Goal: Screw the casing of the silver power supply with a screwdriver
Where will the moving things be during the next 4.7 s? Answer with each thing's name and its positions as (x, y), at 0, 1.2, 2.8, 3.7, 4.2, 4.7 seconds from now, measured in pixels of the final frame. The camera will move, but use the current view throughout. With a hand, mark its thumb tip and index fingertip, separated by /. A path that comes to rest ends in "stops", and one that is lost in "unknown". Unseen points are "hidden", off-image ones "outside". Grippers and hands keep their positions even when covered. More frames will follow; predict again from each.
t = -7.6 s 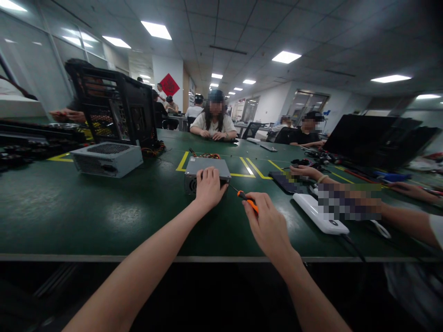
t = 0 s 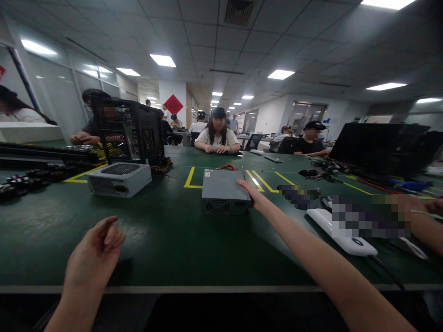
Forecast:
orange and black screwdriver: hidden (250, 172) (252, 175) (265, 202) (277, 228) (278, 231)
left hand: (113, 224)/(117, 220) (244, 212)/(247, 218) (215, 183)/(217, 185) unknown
right hand: (238, 181)/(236, 189) (238, 172)/(244, 177) (243, 177)/(242, 179) unknown

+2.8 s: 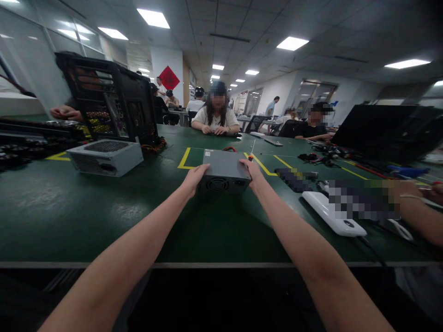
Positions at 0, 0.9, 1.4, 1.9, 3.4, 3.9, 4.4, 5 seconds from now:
orange and black screwdriver: (251, 157) (262, 186) (272, 212) (272, 215) (262, 205) (252, 219) (247, 207) (245, 205)

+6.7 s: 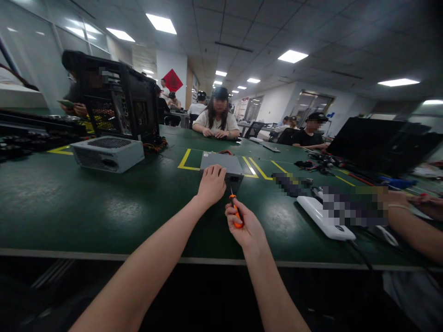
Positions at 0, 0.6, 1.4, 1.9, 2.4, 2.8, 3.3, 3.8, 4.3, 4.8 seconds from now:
orange and black screwdriver: (235, 207) (231, 206) (237, 205) (244, 199) (240, 202) (236, 209) (237, 200) (240, 202) (234, 204) (232, 210)
left hand: (224, 181)/(227, 172) (225, 181)/(226, 174) (239, 186)/(233, 194) (227, 176)/(229, 172) (223, 177)/(227, 175) (220, 178)/(224, 176) (219, 181)/(224, 175) stops
right hand: (235, 201)/(234, 200) (232, 200)/(227, 197) (247, 201)/(239, 198) (242, 214)/(237, 212) (240, 216)/(235, 215) (233, 221)/(226, 220) (237, 212)/(232, 205) (238, 211)/(240, 206) (233, 220)/(228, 213) (228, 228)/(231, 216)

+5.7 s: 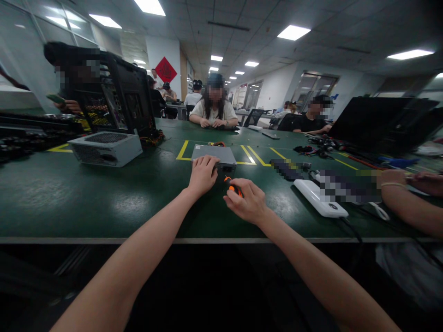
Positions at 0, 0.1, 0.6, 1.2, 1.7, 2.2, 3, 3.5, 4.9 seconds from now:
right hand: (228, 198)/(227, 195) (230, 197)/(227, 194) (233, 192)/(231, 188) (230, 189)/(224, 179) (229, 186)/(233, 180) (230, 189)/(231, 181) (232, 193)/(228, 184) (230, 193)/(226, 185) (232, 188)/(234, 183)

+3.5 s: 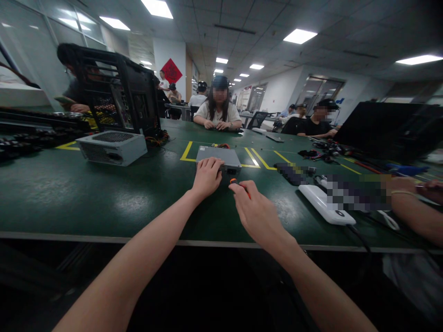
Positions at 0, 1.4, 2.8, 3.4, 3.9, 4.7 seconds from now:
right hand: (236, 197)/(232, 188) (238, 192)/(240, 187) (237, 193)/(237, 183) (236, 197)/(234, 185) (237, 195)/(236, 186) (239, 194)/(241, 186)

